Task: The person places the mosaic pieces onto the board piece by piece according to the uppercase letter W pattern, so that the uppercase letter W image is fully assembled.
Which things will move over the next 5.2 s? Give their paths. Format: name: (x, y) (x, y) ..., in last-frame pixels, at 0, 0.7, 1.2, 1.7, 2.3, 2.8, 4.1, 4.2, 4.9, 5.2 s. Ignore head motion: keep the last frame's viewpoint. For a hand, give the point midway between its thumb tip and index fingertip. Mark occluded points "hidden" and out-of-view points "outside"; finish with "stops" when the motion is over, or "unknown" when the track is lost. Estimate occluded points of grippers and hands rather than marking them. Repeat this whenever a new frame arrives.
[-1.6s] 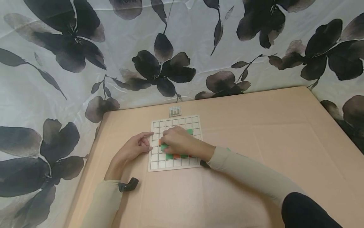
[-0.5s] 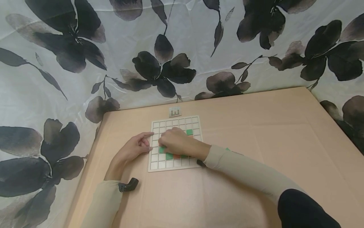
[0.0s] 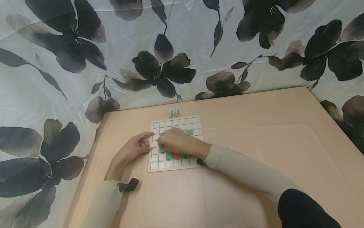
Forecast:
right hand: (162, 150) (158, 150) (163, 150) (181, 147) (196, 147) (205, 150) (208, 151) stops

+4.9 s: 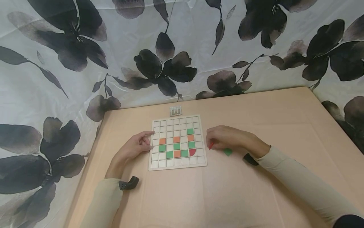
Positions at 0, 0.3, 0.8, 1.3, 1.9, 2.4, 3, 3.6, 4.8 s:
red quarter-circle mosaic tile: (210, 146) (211, 144) (211, 141) (206, 139) (197, 140) (188, 140) (177, 142) (164, 152) (161, 155)
right hand: (210, 150) (210, 149) (207, 144) (204, 144) (193, 143) (185, 142) (173, 144) (162, 154) (160, 156)

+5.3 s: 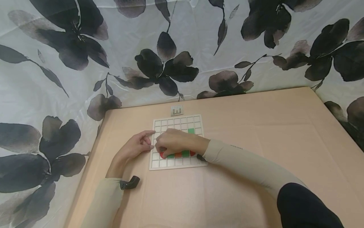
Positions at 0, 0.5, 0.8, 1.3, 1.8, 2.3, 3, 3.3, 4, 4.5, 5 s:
right hand: (161, 158) (162, 158) (163, 156) (172, 152) (183, 148) (195, 144) (213, 148) (219, 151) (231, 154) stops

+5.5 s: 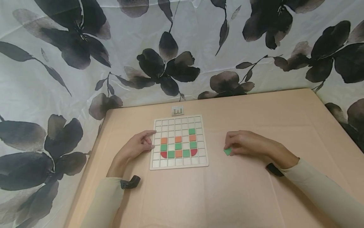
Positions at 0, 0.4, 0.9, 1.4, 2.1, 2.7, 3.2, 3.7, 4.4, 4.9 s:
green square mosaic tile: (228, 151) (228, 151) (227, 147) (222, 141) (211, 131) (196, 127) (184, 127) (171, 128) (163, 131) (163, 134)
right hand: (227, 154) (228, 153) (226, 149) (222, 143) (210, 132) (194, 128) (182, 128) (169, 130) (160, 133) (162, 135)

